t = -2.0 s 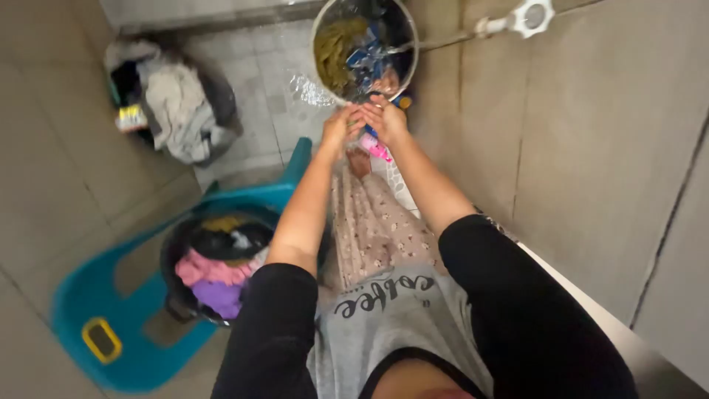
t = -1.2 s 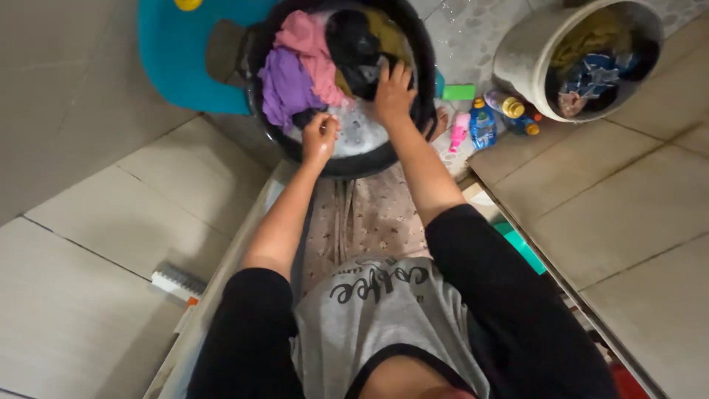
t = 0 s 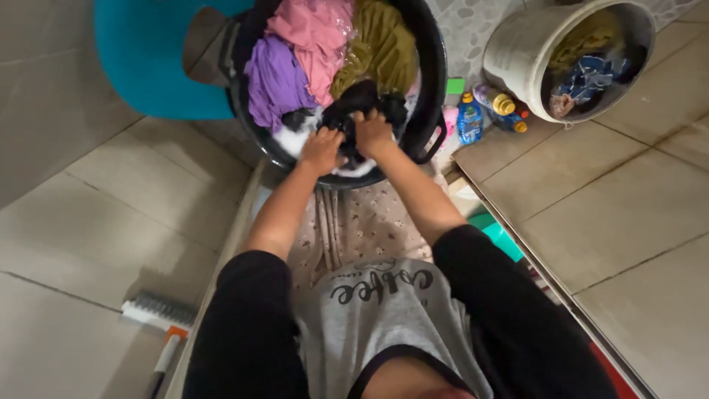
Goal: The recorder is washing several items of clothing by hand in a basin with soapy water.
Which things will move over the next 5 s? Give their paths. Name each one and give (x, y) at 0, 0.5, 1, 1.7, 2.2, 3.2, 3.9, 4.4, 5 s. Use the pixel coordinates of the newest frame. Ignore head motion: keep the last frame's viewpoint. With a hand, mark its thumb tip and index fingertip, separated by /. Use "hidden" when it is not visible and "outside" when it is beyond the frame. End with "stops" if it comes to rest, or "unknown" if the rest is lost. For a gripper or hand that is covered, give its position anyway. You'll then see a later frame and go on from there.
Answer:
black garment: (360, 113) (350, 115) (345, 117) (364, 103) (396, 97) (384, 130) (377, 83) (368, 108) (370, 143)
left hand: (347, 161)/(342, 141) (359, 136)/(347, 125) (321, 142)/(318, 115) (350, 115)/(342, 101) (392, 81)/(395, 100) (386, 65)/(388, 80) (372, 149)/(355, 95) (351, 123)/(345, 109) (353, 160)/(354, 122)
right hand: (357, 147)/(358, 119) (363, 135)/(358, 111) (384, 131)/(378, 107) (386, 109)/(395, 85) (417, 67)/(424, 93) (405, 124)/(408, 130) (368, 124)/(379, 83) (367, 132)/(376, 131) (409, 115)/(394, 104)

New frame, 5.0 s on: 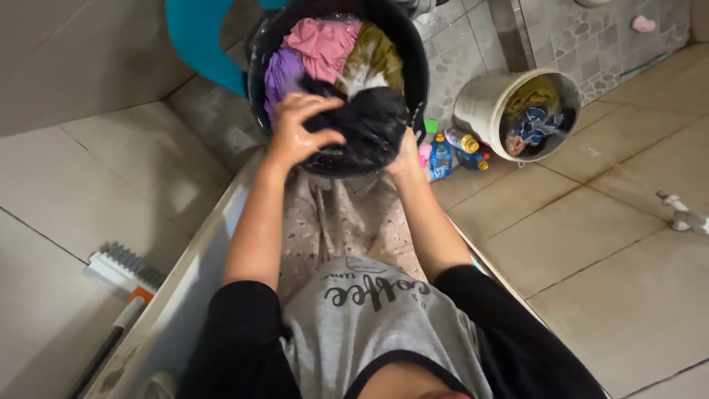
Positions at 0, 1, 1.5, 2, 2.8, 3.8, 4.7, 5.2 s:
black garment: (366, 124) (311, 136) (319, 136) (325, 131) (572, 128) (573, 95) stops
olive green garment: (374, 55) (374, 55) (374, 55) (374, 55) (374, 55) (374, 55) (385, 59) (364, 78)
left hand: (343, 149)/(345, 111) (309, 111)/(313, 106) (323, 138)/(315, 126) (326, 129)/(318, 118) (559, 116)/(549, 112) (466, 87)/(465, 86) (354, 124)/(356, 78) (331, 129)/(336, 107)
right hand: (388, 110)/(373, 102) (310, 160)/(318, 157) (284, 187)/(271, 179) (302, 181)/(294, 170) (580, 150)/(559, 137) (474, 83)/(470, 77) (381, 114)/(396, 106) (350, 102)/(352, 76)

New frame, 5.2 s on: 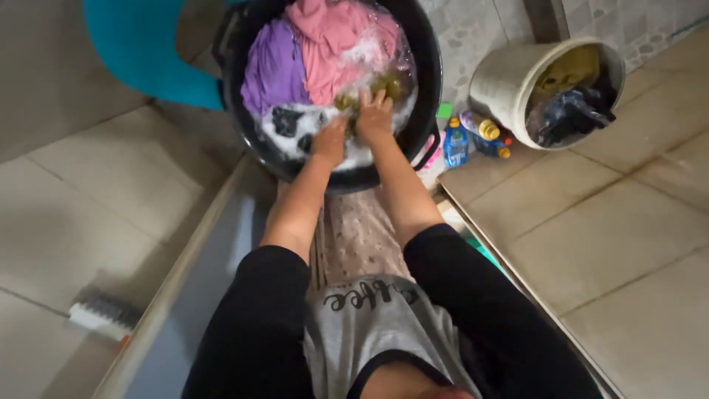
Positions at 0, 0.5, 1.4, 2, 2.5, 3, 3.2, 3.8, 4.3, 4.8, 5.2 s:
olive green garment: (374, 98) (368, 109) (396, 83) (386, 105) (370, 103) (348, 132) (357, 120) (373, 111) (378, 102) (380, 89) (371, 89)
left hand: (341, 138)/(346, 116) (358, 118)/(346, 94) (373, 65)/(382, 82) (390, 92)/(394, 96) (348, 110)/(336, 81) (353, 149)/(343, 131) (362, 149)/(345, 114) (371, 88)/(378, 88) (391, 104)/(391, 122) (381, 87)/(380, 104) (420, 129)/(408, 100)
right hand: (362, 110)/(364, 83) (358, 105)/(366, 103) (392, 98)/(397, 105) (410, 84)/(406, 94) (388, 97)/(399, 83) (380, 118)/(382, 114) (374, 104)/(374, 103) (376, 108)/(388, 121) (407, 69)/(408, 88) (396, 92)/(393, 107) (394, 57)/(396, 58)

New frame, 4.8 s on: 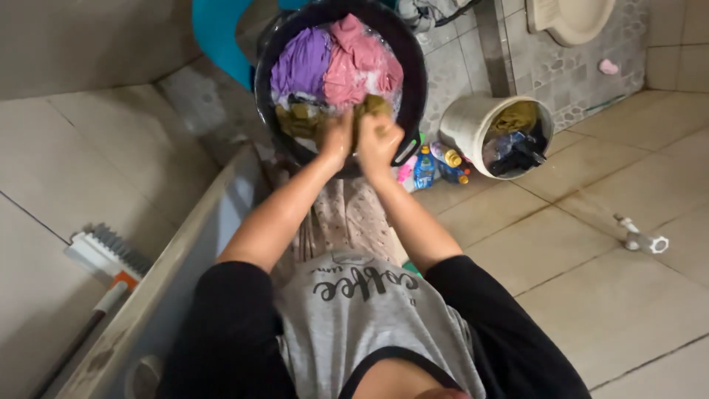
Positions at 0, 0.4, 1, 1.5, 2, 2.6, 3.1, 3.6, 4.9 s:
olive green garment: (349, 120) (342, 118) (336, 139) (327, 163) (340, 157) (311, 167) (308, 158) (299, 172) (474, 165)
left hand: (353, 114)/(351, 130) (392, 144)/(381, 121) (328, 173)/(317, 136) (311, 176)/(309, 174) (323, 187)/(316, 135) (307, 156)/(305, 142) (283, 137)/(305, 129) (318, 166)/(314, 166) (487, 150)/(469, 139)
right hand: (371, 115)/(367, 128) (364, 92)/(365, 94) (350, 132)/(357, 112) (335, 143)/(336, 147) (360, 137)/(345, 144) (348, 142)/(320, 129) (304, 173)/(323, 186) (273, 223)/(263, 217) (457, 180)/(471, 182)

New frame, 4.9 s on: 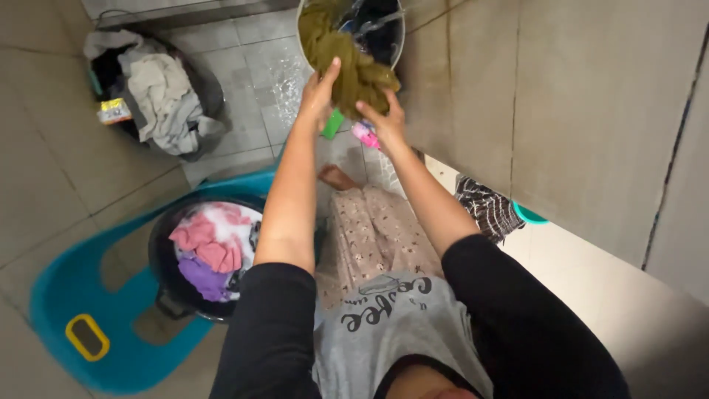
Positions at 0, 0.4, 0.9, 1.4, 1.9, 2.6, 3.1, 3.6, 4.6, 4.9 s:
olive green garment: (357, 75) (211, 113) stops
small black garment: (255, 233) (255, 233) (255, 233) (246, 203) (223, 227) (206, 211) (218, 208) (236, 185) (207, 214) (179, 210)
left hand: (338, 61)/(329, 66) (354, 59)/(360, 64) (291, 131)/(293, 131) (258, 228)/(253, 226) (244, 218)/(247, 208) (221, 200)/(235, 194) (230, 195)/(244, 189) (272, 189)/(250, 187) (252, 211)/(219, 195) (178, 205)/(185, 179)
right hand: (361, 104)/(376, 83) (371, 65)/(378, 50) (311, 125)/(309, 122) (271, 215)/(255, 208) (216, 198)/(208, 199) (225, 204)/(234, 200) (209, 189)/(224, 190) (249, 166)/(237, 153) (242, 214)/(229, 203) (206, 207)/(214, 198)

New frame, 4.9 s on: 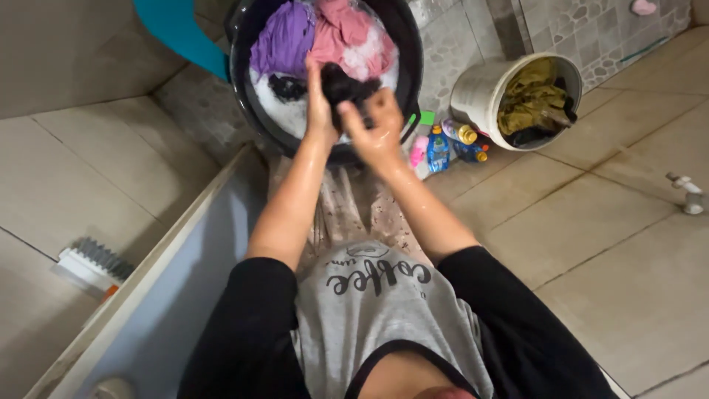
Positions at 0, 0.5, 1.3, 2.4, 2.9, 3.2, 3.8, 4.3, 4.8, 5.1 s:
small black garment: (347, 91) (351, 88) (319, 139) (416, 143) (542, 144) (571, 117) (544, 111) stops
pink garment: (349, 39) (349, 39) (349, 39) (349, 39) (349, 39) (349, 39) (349, 39) (338, 83) (401, 69) (399, 85)
left hand: (311, 70)/(334, 60) (337, 84)/(341, 89) (313, 120)/(306, 127) (430, 104)/(424, 116) (575, 113)/(557, 114) (595, 99)/(573, 105) (473, 95)/(475, 97) (279, 136)/(280, 139) (343, 139)/(333, 96) (376, 107)/(370, 76)
right hand: (350, 108)/(356, 108) (353, 90)/(358, 87) (334, 104)/(319, 114) (443, 122)/(442, 122) (580, 154)/(568, 139) (586, 141)/(568, 134) (494, 112)/(487, 110) (340, 127)/(344, 99) (380, 132)/(382, 121) (420, 127)/(417, 101)

